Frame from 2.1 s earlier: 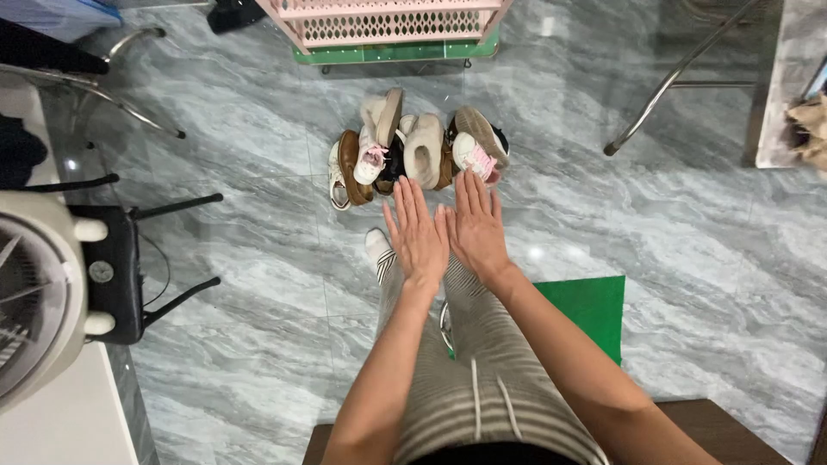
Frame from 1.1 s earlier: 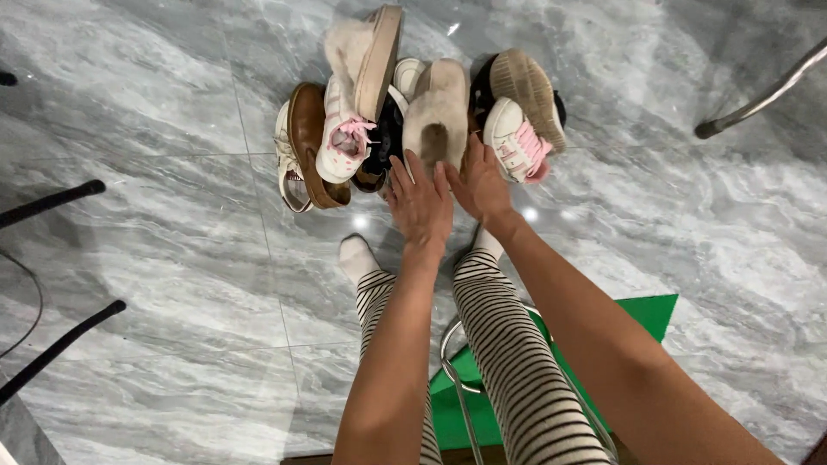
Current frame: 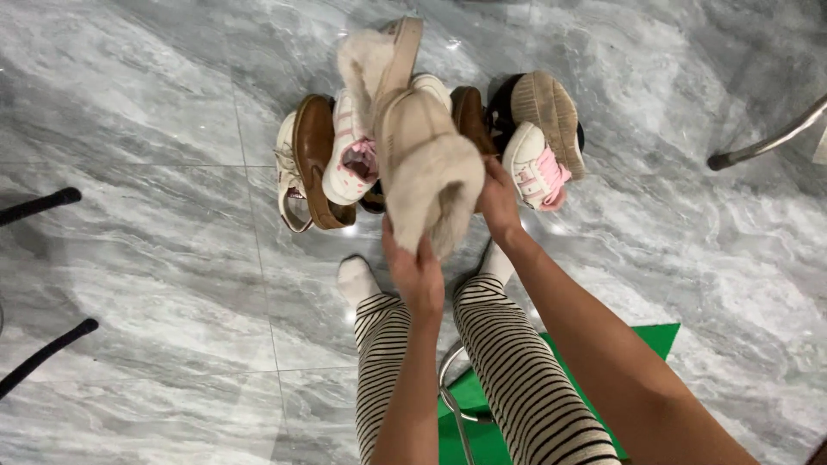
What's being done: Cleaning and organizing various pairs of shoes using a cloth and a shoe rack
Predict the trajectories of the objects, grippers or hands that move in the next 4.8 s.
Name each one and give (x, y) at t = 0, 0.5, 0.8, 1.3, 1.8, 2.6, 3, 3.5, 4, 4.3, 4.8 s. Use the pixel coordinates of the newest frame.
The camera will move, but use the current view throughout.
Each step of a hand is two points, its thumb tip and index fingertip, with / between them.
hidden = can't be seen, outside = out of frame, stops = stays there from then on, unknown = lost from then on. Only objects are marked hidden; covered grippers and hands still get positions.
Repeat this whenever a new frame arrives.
beige fur-lined slipper: (426, 174) (343, 161) (331, 108) outside outside hidden hidden hidden hidden hidden outside
beige fur-lined slipper: (384, 62) (393, 59) (434, 101) outside outside hidden hidden hidden hidden hidden outside
brown leather loafer: (317, 161) (317, 161) (317, 161) (317, 161) (317, 161) (317, 161) (324, 158) (318, 173) (343, 170) (412, 171) (443, 168)
brown leather loafer: (470, 120) (470, 120) (470, 120) (470, 120) (470, 120) (470, 120) (470, 120) (470, 120) (470, 120) (483, 145) (504, 159)
left hand: (422, 234)/(385, 213) (349, 212)/(313, 200) (340, 179)/(302, 171) outside outside (329, 204)/(331, 207) (355, 214)/(316, 212) (319, 222)/(299, 223) (350, 248)/(333, 235) (416, 234)/(399, 228) (461, 265)/(419, 241)
right hand: (477, 160)/(470, 156) (398, 108)/(429, 101) (466, 160)/(469, 132) (484, 39)/(489, 4) outside (421, 170)/(411, 170) (406, 211)/(406, 208) (398, 231)/(398, 228) (515, 206)/(485, 217) (490, 187)/(482, 192) (516, 256)/(531, 216)

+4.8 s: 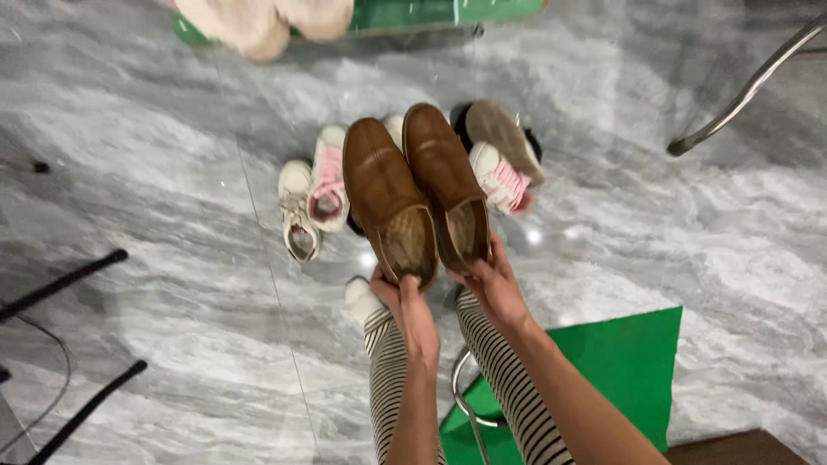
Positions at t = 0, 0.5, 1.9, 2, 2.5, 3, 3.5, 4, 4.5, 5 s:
brown leather loafer: (388, 200) hidden hidden outside hidden hidden hidden hidden hidden hidden
brown leather loafer: (446, 185) hidden outside outside hidden hidden hidden hidden hidden hidden
white sneaker with pink laces: (500, 178) (500, 178) (500, 178) (500, 178) (500, 178) (500, 178) (491, 172) (418, 183) (291, 230) (289, 231)
left hand: (416, 274)/(384, 260) (543, 363)/(469, 293) outside outside (410, 243)/(423, 231) (462, 251)/(465, 250) (454, 235)/(454, 234) (458, 221)/(407, 205) (338, 263)/(308, 264) (318, 276)/(292, 267)
right hand: (467, 262)/(478, 227) (602, 308)/(631, 235) outside outside (559, 129)/(548, 133) (515, 219)/(522, 219) (494, 197)/(505, 194) (424, 207)/(436, 220) (346, 206)/(352, 220) (353, 210)/(349, 195)

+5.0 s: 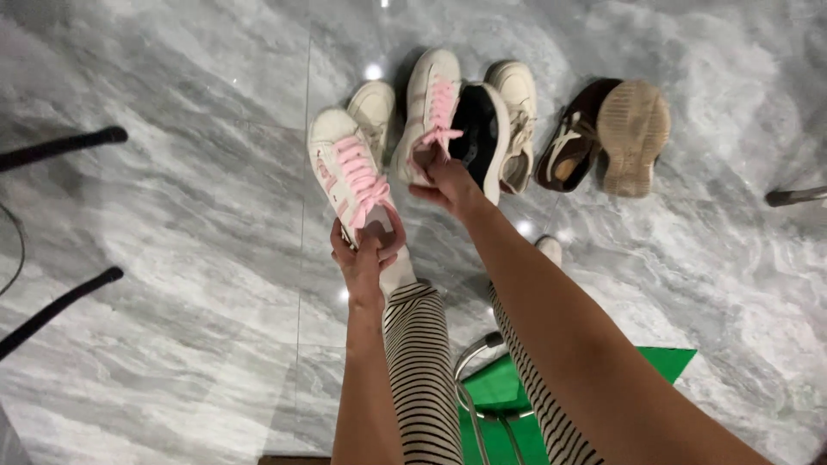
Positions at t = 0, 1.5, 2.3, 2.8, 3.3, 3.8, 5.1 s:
white sneaker with pink laces: (353, 178) outside outside stops
white sneaker with pink laces: (430, 116) outside hidden hidden hidden hidden hidden
black sneaker with white sole: (481, 136) (481, 136) (481, 136) (481, 136) (481, 136) (480, 152) outside
black sneaker with white sole: (633, 137) (633, 137) (633, 137) (592, 139) (587, 159) (594, 178) (773, 245)
left hand: (376, 243)/(340, 220) outside (584, 34)/(548, 34) (514, 206)/(509, 204) (420, 222)/(414, 222) (437, 215)/(435, 219) (561, 375)/(472, 252)
right hand: (426, 172)/(422, 152) outside (718, 78)/(686, 83) (629, 161)/(630, 154) (582, 197)/(600, 185) (576, 205)/(583, 226) outside

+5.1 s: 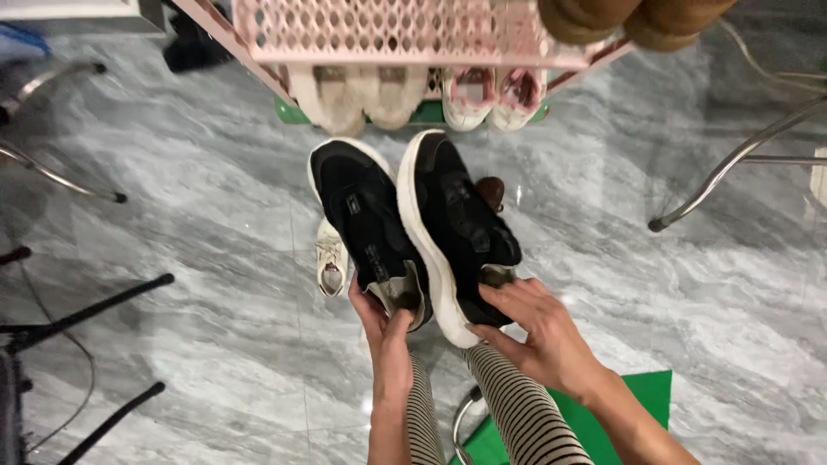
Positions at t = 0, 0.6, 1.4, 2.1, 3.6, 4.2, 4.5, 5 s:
black sneaker with white sole: (368, 230) (370, 102) outside outside hidden hidden hidden hidden
black sneaker with white sole: (455, 232) (494, 182) outside outside hidden hidden hidden hidden
cream lace-up sneaker: (331, 258) (331, 258) (331, 258) (331, 258) (331, 258) (331, 258) (343, 235) (358, 239)
left hand: (406, 312)/(362, 267) (399, 195)/(356, 144) (365, 150)/(284, 94) outside (395, 248)/(369, 240) (352, 281)/(340, 297) (340, 276)/(322, 283) (369, 289)/(365, 290)
right hand: (474, 331)/(477, 290) (507, 298)/(504, 246) outside outside (500, 213)/(498, 205) (457, 252)/(461, 249) (466, 261)/(468, 248) (454, 258)/(455, 247)

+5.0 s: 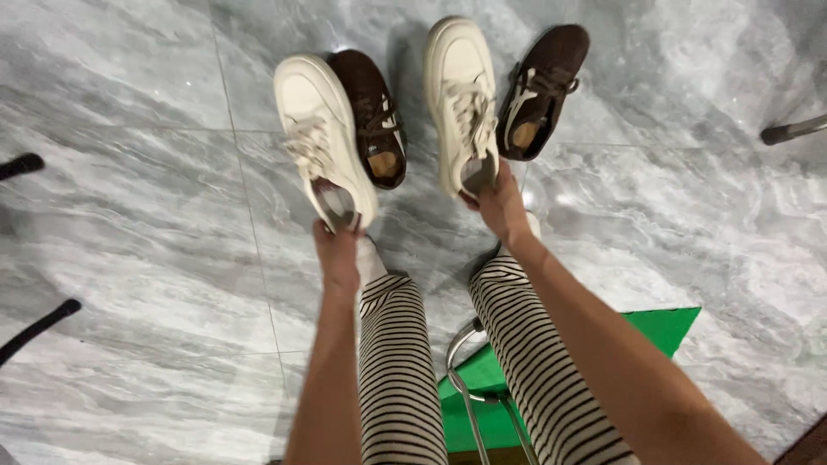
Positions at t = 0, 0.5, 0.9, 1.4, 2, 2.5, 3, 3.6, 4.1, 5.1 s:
cream lace-up sneaker: (324, 142) (433, 160) (587, 152) hidden hidden hidden hidden hidden hidden hidden
cream lace-up sneaker: (463, 110) (509, 127) (624, 126) outside hidden outside hidden hidden hidden hidden
dark brown sneaker with white stripes: (541, 92) (541, 92) (541, 92) (541, 92) (541, 92) (541, 92) (541, 92) (525, 102) (483, 98) (256, 161)
left hand: (346, 214)/(340, 212) (443, 257)/(386, 213) (513, 296)/(427, 227) outside/(524, 68) unknown
right hand: (479, 176)/(481, 157) (533, 246)/(549, 181) (605, 281)/(652, 192) outside unknown

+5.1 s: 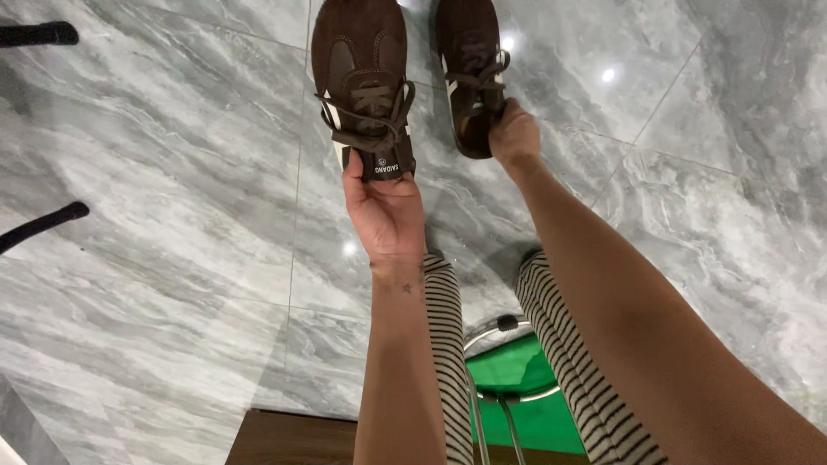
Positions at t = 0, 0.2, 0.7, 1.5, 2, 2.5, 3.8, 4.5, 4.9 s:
dark brown sneaker with white stripes: (470, 71) (519, 84) outside hidden hidden hidden hidden hidden hidden
dark brown sneaker with white stripes: (363, 90) (368, 91) (664, 143) hidden hidden hidden hidden hidden hidden
left hand: (351, 148)/(356, 138) (361, 160)/(367, 150) (562, 269)/(517, 269) unknown
right hand: (494, 133)/(502, 121) (531, 147)/(534, 123) (744, 262)/(750, 222) outside outside outside outside outside unknown

